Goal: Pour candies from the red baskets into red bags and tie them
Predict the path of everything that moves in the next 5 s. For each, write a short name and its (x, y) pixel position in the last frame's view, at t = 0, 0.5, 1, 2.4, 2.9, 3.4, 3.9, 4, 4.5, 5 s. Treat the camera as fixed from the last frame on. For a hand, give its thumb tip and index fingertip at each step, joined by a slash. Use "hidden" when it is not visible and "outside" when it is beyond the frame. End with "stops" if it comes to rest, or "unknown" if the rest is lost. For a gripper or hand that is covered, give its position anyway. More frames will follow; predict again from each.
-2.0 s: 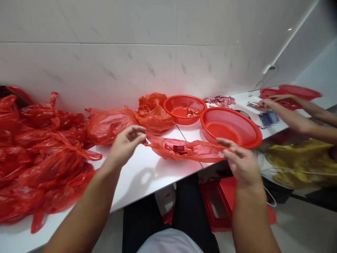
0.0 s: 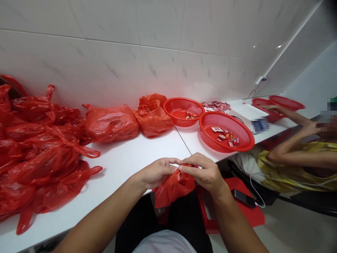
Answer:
red plastic bag: (174, 187) (175, 186) (174, 176) hidden hidden (34, 132) hidden hidden hidden hidden
red plastic bag: hidden hidden hidden hidden hidden hidden hidden (149, 105) (143, 99) (133, 80)
left hand: (181, 171)/(184, 166) (182, 170)/(181, 166) (145, 154)/(143, 156) unknown
right hand: (187, 170)/(178, 168) (188, 170)/(178, 168) (207, 170)/(202, 174) (187, 158)/(187, 156) (188, 160)/(187, 160) (187, 161)/(186, 161) stops

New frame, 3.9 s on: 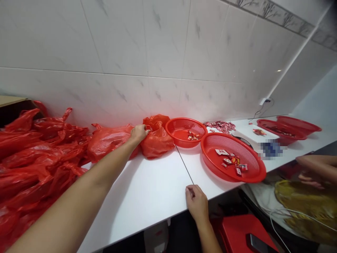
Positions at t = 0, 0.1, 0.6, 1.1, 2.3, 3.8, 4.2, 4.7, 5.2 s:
red plastic bag: hidden (153, 126) (147, 120) (139, 105) hidden (167, 191) (166, 184) (173, 188) (177, 191)
red plastic bag: hidden hidden hidden hidden (151, 199) (151, 121) stops
left hand: (150, 131)/(148, 131) (150, 128)/(147, 128) (141, 109)/(139, 110) (118, 81)/(117, 85) unknown
right hand: (189, 189)/(187, 190) (188, 188)/(186, 190) (188, 188)/(186, 190) (187, 188)/(185, 190) (167, 192)/(169, 181) (185, 169)/(186, 176) (201, 169)/(208, 176) (192, 179)/(194, 187) (198, 204)/(207, 196)

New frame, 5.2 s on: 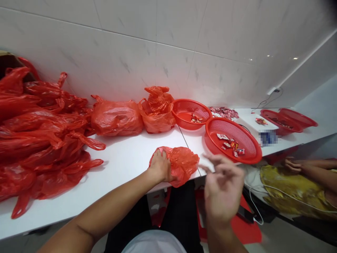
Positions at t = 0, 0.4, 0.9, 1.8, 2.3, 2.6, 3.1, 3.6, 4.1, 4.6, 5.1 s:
red plastic bag: (179, 165) (175, 162) (178, 163) (188, 165) (187, 164) (183, 166) (178, 169) (173, 158) (176, 155) (177, 153) (178, 152)
large red plastic basket: (233, 141) (233, 141) (233, 141) (233, 140) (242, 129) (210, 129) (194, 129) (193, 125) (201, 132) (244, 136) (234, 139)
bunch of wrapped candies: (231, 145) (231, 145) (231, 145) (231, 145) (242, 135) (214, 136) (199, 139) (190, 146) (175, 155) stops
left hand: (178, 179)/(174, 160) (165, 182)/(165, 160) (169, 165)/(173, 164) (164, 177)/(158, 162) (163, 167)/(161, 162) (162, 166)/(160, 161) (156, 163)/(156, 160) (157, 146)/(156, 144) (157, 150)/(159, 147) stops
right hand: (210, 173)/(221, 166) (175, 167)/(176, 166) (183, 174)/(184, 150) (240, 152)/(237, 155) (243, 158)/(239, 155) (221, 158)/(216, 154) (209, 158)/(205, 155) (202, 154)/(202, 155) (205, 156)/(207, 155) (233, 152)/(230, 152) (228, 151)/(224, 150)

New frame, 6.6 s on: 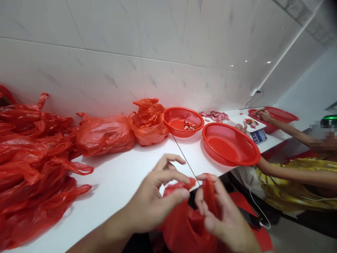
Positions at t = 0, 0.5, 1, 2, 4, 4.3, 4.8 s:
red plastic bag: (185, 221) (187, 220) (184, 228) (173, 219) hidden hidden hidden
left hand: (188, 192)/(192, 188) (188, 205)/(191, 202) (187, 201)/(187, 203) (181, 179)/(191, 190) (61, 144)/(36, 132) (139, 130)/(142, 127) (141, 104)/(145, 103)
right hand: (206, 220)/(200, 182) (194, 200)/(188, 208) (192, 192)/(188, 209) (193, 193)/(183, 185) (189, 170)/(191, 177) stops

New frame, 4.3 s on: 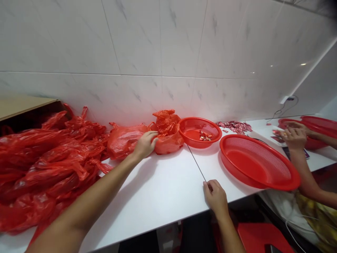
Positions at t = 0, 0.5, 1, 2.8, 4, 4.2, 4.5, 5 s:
red plastic bag: (165, 119) (165, 117) (182, 149) (180, 188) (171, 184) (170, 186) (169, 190) (168, 188)
smaller red plastic basket: (200, 132) (200, 132) (200, 132) (200, 132) (197, 125) (195, 128) (193, 137) (202, 146)
bunch of wrapped candies: (205, 136) (205, 136) (205, 136) (205, 136) (203, 129) (203, 139) (177, 166) (172, 180)
left hand: (158, 137)/(160, 134) (161, 113)/(163, 113) (164, 153)/(170, 152) (184, 204)/(183, 199) (171, 184)/(171, 177) (166, 174)/(165, 174) (163, 176)/(160, 168) (162, 170)/(160, 169)
right hand: (205, 182)/(207, 189) (205, 181)/(207, 188) (203, 182)/(204, 180) (180, 214)/(175, 213) (208, 152)/(209, 152) (208, 163)/(210, 165) (205, 172)/(206, 170) (209, 174)/(212, 168)

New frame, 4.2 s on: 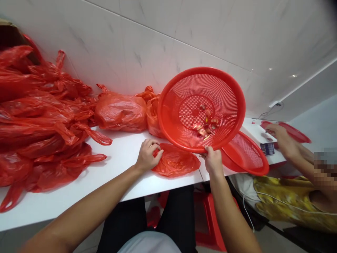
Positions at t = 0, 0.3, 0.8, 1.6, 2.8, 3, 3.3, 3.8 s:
red plastic bag: (175, 162) (170, 165) (170, 163) (169, 163) (209, 213) (195, 204) (192, 196) (178, 196)
smaller red plastic basket: (201, 110) (195, 120) (202, 130) (201, 115) (214, 119) stops
bunch of wrapped candies: (206, 123) (173, 145) (165, 157) (165, 157) hidden hidden hidden hidden
left hand: (162, 151)/(160, 151) (157, 153)/(154, 145) (157, 147)/(154, 146) (154, 147)/(151, 142) (225, 178)/(237, 175) (208, 169)/(211, 162) (200, 183)/(199, 170) (192, 168)/(195, 172)
right hand: (205, 146)/(206, 148) (200, 154)/(200, 153) (203, 155)/(206, 151) (199, 118)/(196, 119) (196, 185)/(194, 177) (204, 165)/(197, 184) (203, 159)/(192, 169) (194, 179)/(187, 178)

